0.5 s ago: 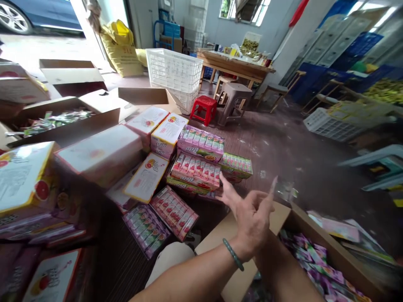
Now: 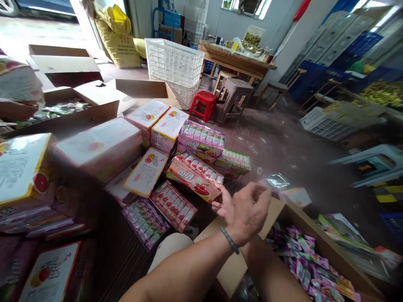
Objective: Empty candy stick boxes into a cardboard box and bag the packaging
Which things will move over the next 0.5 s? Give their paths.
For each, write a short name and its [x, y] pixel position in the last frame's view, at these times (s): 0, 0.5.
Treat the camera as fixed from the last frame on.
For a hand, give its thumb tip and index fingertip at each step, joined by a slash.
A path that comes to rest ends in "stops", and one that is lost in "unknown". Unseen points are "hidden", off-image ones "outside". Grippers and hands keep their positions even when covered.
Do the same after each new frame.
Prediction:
red-orange candy stick box: [195, 178] [294, 231]
right hand: [224, 186]/[219, 182] [320, 285]/[303, 287]

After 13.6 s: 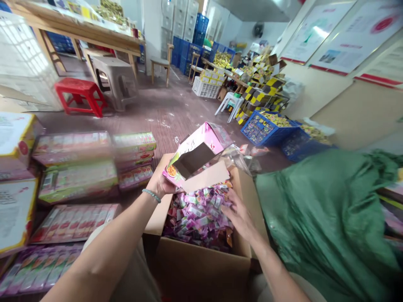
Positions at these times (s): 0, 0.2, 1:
right hand: [220, 204]/[224, 190] [206, 189]/[206, 185] [179, 207]/[182, 196]

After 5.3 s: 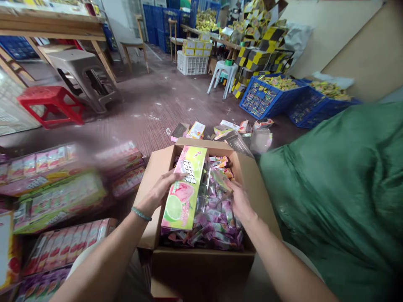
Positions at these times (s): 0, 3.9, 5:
green candy stick box: [187, 188] [184, 167] [159, 172]
left hand: [184, 174]/[188, 171] [170, 161]/[179, 158] [149, 161]/[154, 159]
right hand: [221, 179]/[222, 181] [194, 196]/[193, 183] [187, 177]/[177, 178]

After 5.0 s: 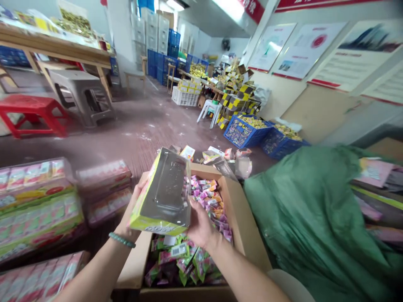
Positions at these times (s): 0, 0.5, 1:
green candy stick box: [164, 193] [202, 155] [206, 171]
left hand: [150, 182]/[155, 180] [154, 179]/[166, 186] [129, 187]/[136, 188]
right hand: [188, 198]/[176, 199] [225, 157]/[210, 155] unknown

